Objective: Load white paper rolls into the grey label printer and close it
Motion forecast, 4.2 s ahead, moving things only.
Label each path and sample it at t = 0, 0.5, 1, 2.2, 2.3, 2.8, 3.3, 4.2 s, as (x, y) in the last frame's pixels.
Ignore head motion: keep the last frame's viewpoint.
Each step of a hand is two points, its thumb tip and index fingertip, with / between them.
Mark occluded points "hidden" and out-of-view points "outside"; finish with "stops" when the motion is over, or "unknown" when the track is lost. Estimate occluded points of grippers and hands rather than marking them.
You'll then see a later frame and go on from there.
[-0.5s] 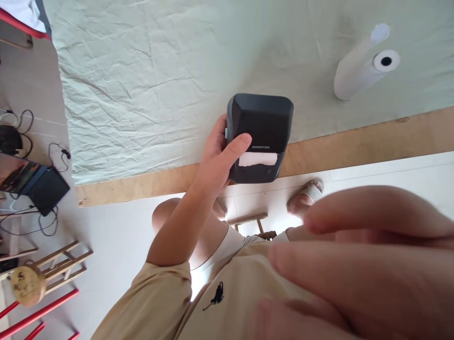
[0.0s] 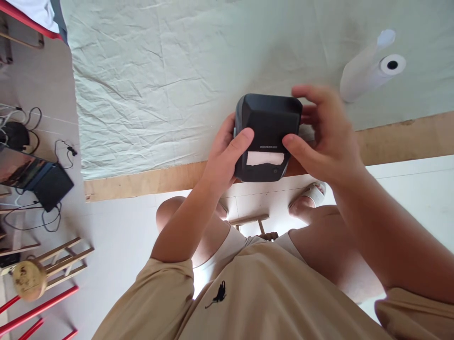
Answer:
thin white paper roll: hidden hidden (268, 137) (311, 100) (314, 102) stops
left hand: (246, 113)/(254, 116) (233, 106)/(249, 126) (235, 110)/(253, 121) (241, 108)/(255, 109) (242, 108)/(254, 110) (242, 109)/(254, 109) (242, 108)/(256, 110) (252, 115)/(256, 110)

